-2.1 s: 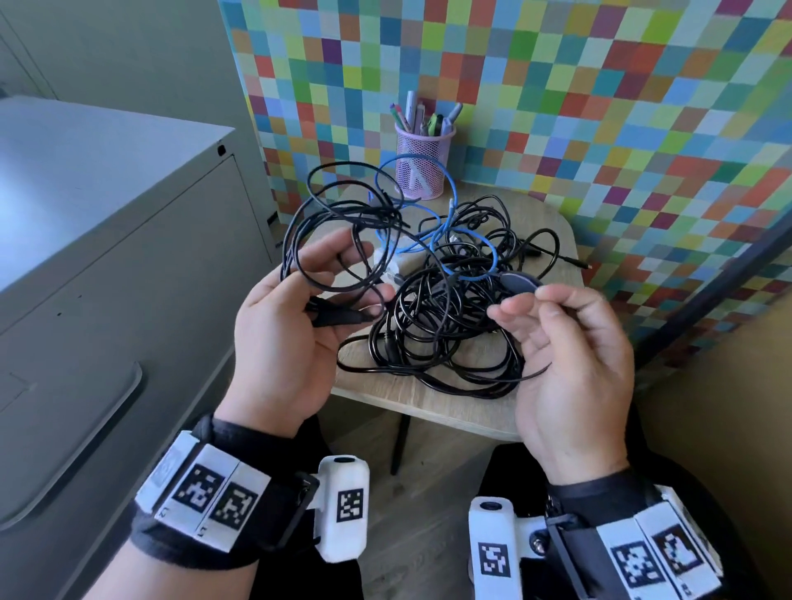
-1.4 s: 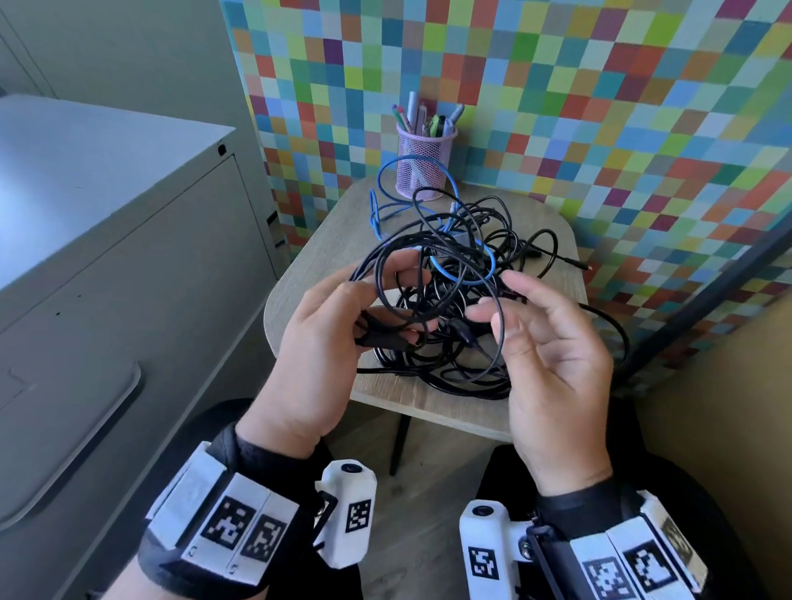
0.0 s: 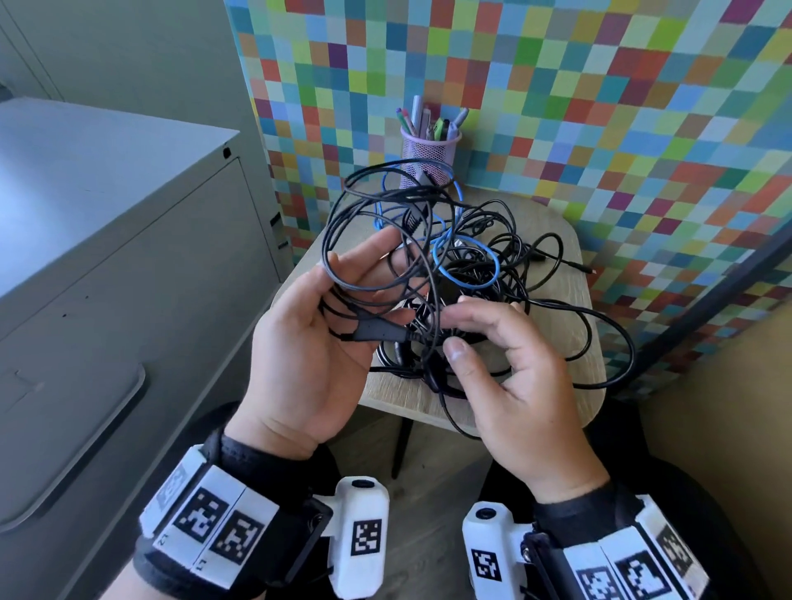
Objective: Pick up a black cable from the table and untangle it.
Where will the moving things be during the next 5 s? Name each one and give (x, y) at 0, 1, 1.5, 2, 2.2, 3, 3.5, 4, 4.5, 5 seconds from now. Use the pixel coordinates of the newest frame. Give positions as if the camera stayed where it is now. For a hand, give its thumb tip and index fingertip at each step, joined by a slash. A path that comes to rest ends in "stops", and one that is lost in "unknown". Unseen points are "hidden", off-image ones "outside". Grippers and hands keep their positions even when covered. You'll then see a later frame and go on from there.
thin black cable with inline controls: (396, 260) (373, 253) (398, 261) (448, 285) (439, 301) (448, 339) (451, 342) (441, 361) (432, 349) (442, 355)
left hand: (331, 264)/(385, 246) (301, 251)/(339, 227) (341, 274)/(371, 243) (392, 316)/(407, 252) (371, 343)/(398, 265) (429, 331)/(451, 322) (450, 338)/(443, 339) (451, 338)/(428, 362) (324, 255)/(326, 279) (386, 313)/(418, 313)
right hand: (456, 341)/(445, 317) (468, 335)/(453, 340) (540, 335)/(565, 279) (511, 319)/(503, 305) (497, 325)/(488, 308) (480, 333)/(481, 335) (485, 336)/(483, 333) (455, 356)/(455, 305) (483, 332)/(499, 334) (476, 335)/(484, 332)

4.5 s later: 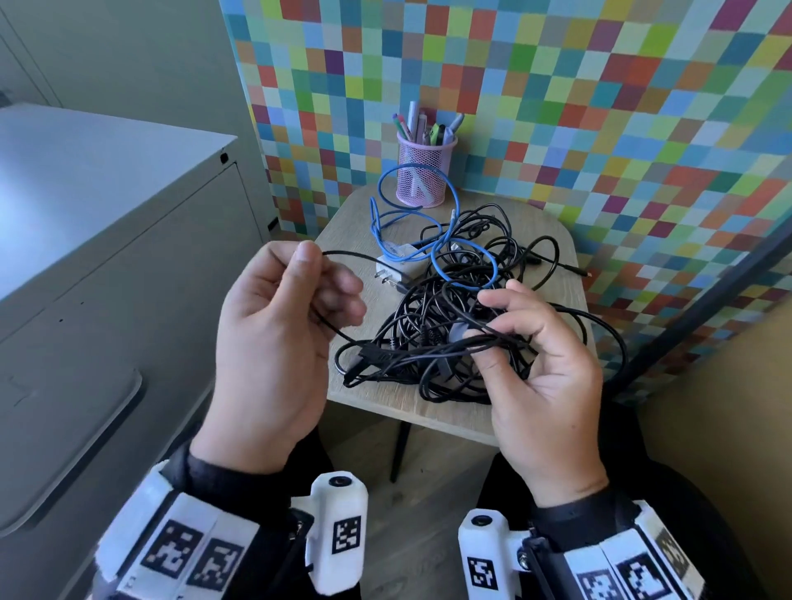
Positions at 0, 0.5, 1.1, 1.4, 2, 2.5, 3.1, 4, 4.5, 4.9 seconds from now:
thin black cable with inline controls: (427, 353) (437, 359) (444, 359) (441, 356) (442, 358) (456, 357) (432, 359) (426, 357) (430, 361) (429, 368)
left hand: (319, 260)/(322, 283) (382, 317)/(414, 317) (409, 294)/(414, 310) (329, 289)/(368, 283) (421, 312)/(407, 344) (429, 343)/(458, 333) (388, 303)/(395, 316) (390, 312)/(386, 307) (408, 330)/(403, 340) (411, 357)/(412, 355)
right hand: (478, 336)/(494, 338) (471, 339)/(479, 335) (464, 342)/(468, 336) (477, 335)/(480, 331) (462, 344)/(465, 337) (459, 352)/(461, 340) (447, 351)/(456, 308) (439, 349)/(432, 336) (444, 345)/(436, 333) (446, 348)/(438, 332)

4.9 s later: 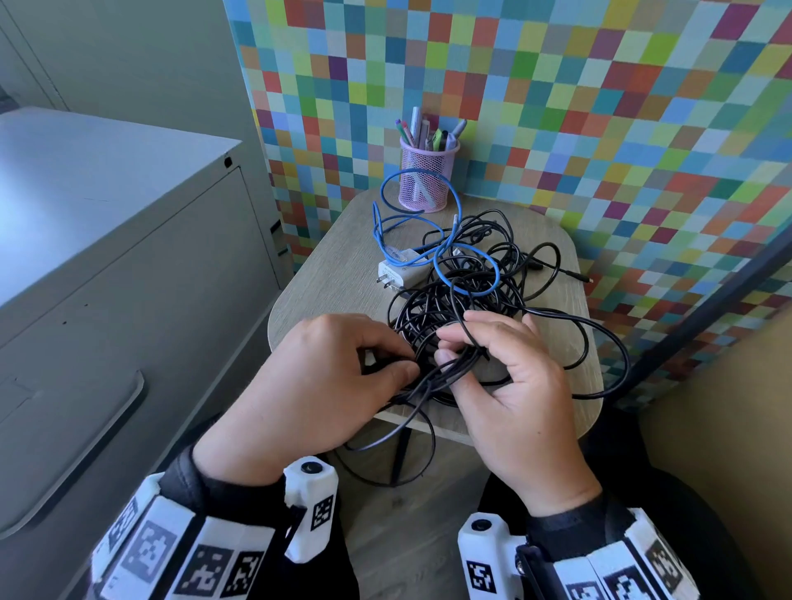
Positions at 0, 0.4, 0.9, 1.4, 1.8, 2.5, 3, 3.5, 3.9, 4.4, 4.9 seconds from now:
thin black cable with inline controls: (431, 374) (414, 356) (421, 345) (448, 346) (451, 347) (450, 345) (439, 340) (447, 343) (444, 342) stops
left hand: (412, 362)/(414, 360) (289, 258)/(296, 256) (350, 300)/(374, 300) (451, 382)/(419, 372) (445, 362)/(421, 392) (434, 358)/(421, 381) (406, 338)/(408, 370) (424, 336)/(422, 358) (427, 341)/(423, 342) (412, 328)/(413, 329) (420, 334)/(420, 351)
right hand: (447, 353)/(440, 337) (447, 352)/(443, 343) (479, 337)/(480, 317) (478, 344)/(486, 312) (476, 346)/(478, 314) (467, 346)/(473, 317) (474, 347)/(477, 315) (468, 350)/(466, 321) (469, 351)/(464, 320) (457, 353)/(459, 321) (458, 355)/(455, 333)

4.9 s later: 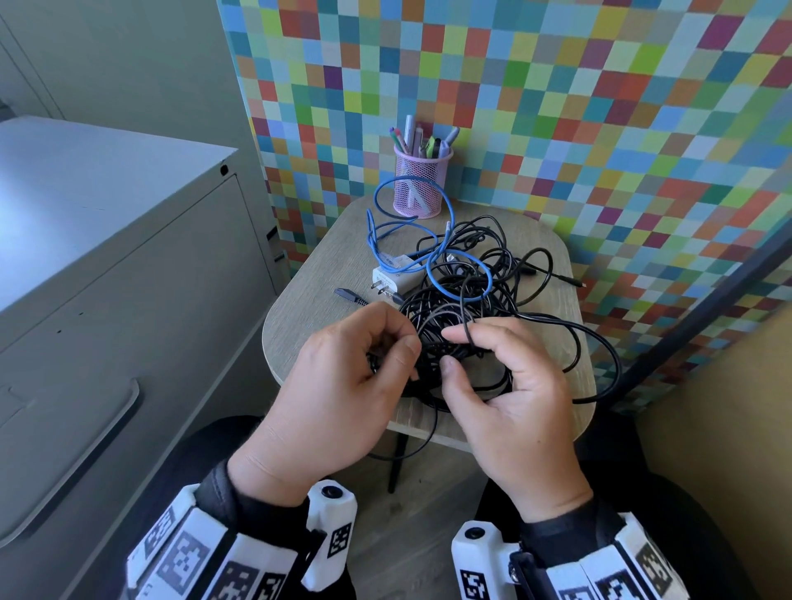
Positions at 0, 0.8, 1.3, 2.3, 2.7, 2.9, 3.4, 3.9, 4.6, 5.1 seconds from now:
thin black cable with inline controls: (433, 351) (440, 359) (431, 365) (439, 347) (433, 343) (430, 343) (432, 345) (452, 342) (464, 361) (465, 360)
left hand: (414, 340)/(414, 358) (428, 350)/(429, 358) (346, 317)/(368, 310) (401, 327)/(401, 321) (376, 325)/(358, 303) (366, 299)/(340, 306) (360, 306)/(342, 282) (440, 364)/(447, 350) (490, 398)/(482, 397) (457, 379)/(437, 403)
right hand: (452, 361)/(449, 339) (465, 350)/(458, 348) (498, 336)/(487, 337) (511, 332)/(502, 328) (530, 329)/(519, 328) (530, 328)/(519, 327) (527, 326)/(518, 327) (519, 327)/(503, 335) (487, 337)/(491, 331) (467, 343)/(482, 332)

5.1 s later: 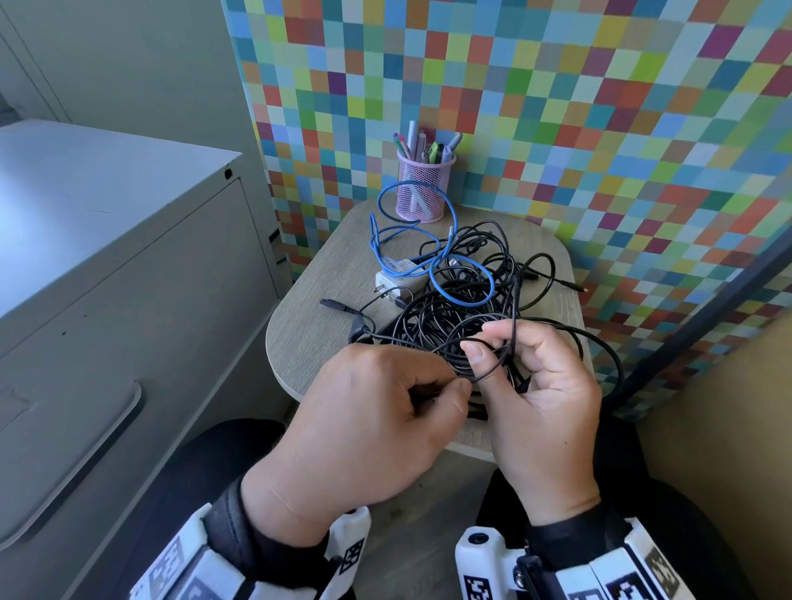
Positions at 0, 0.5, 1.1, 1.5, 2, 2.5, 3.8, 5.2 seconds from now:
thin black cable with inline controls: (468, 365) (435, 358) (441, 357) (447, 357) (455, 359) (455, 354) (413, 366) (415, 359)
left hand: (461, 383)/(440, 407) (408, 331)/(415, 362) (403, 324)/(409, 330) (410, 339)/(416, 346) (430, 371)/(441, 373) (449, 360)/(447, 358) (317, 289)/(324, 286) (345, 275)/(366, 283)
right hand: (470, 348)/(485, 337) (457, 358)/(475, 325) (490, 355)/(482, 311) (494, 361)/(493, 306) (494, 367)/(490, 309) (466, 367)/(475, 352) (494, 374)/(481, 380) (417, 390)/(416, 391)

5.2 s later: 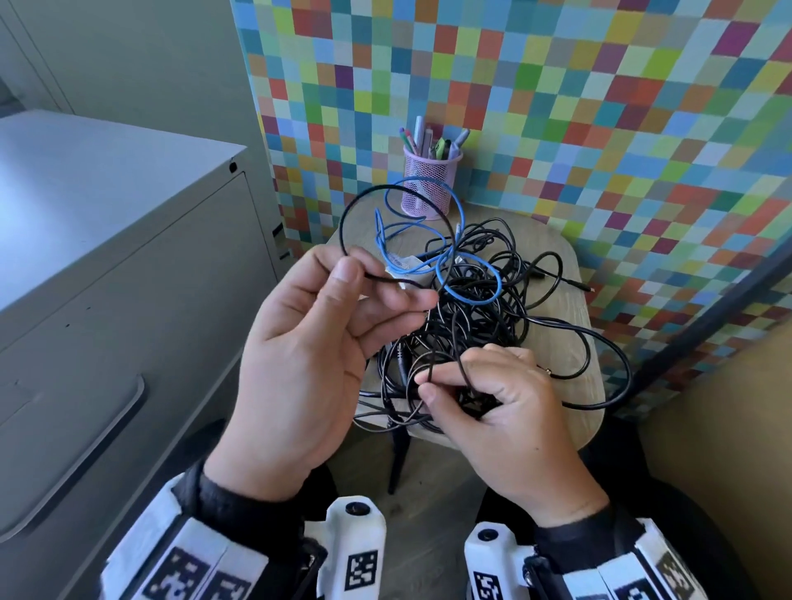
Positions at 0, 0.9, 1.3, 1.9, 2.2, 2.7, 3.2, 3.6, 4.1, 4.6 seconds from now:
thin black cable with inline controls: (423, 356) (398, 367) (386, 353) (423, 367) (377, 354) (414, 354) (435, 354) (436, 367) (459, 358) (471, 329)
left hand: (355, 270)/(376, 279) (329, 271)/(330, 296) (268, 253)/(285, 263) (374, 279)/(383, 299) (235, 221)/(252, 234) (366, 327)/(360, 334) (377, 320)/(383, 332) (349, 323)/(368, 288) (409, 290)/(414, 280) (434, 271)/(409, 208)
right hand: (424, 387)/(423, 389) (432, 383)/(427, 386) (435, 376)/(428, 378) (438, 373)/(432, 372) (450, 364)/(444, 366) (507, 336)/(499, 337) (498, 358)/(496, 370) (545, 345)/(522, 371) (561, 311)/(554, 391) (537, 273)/(534, 336)

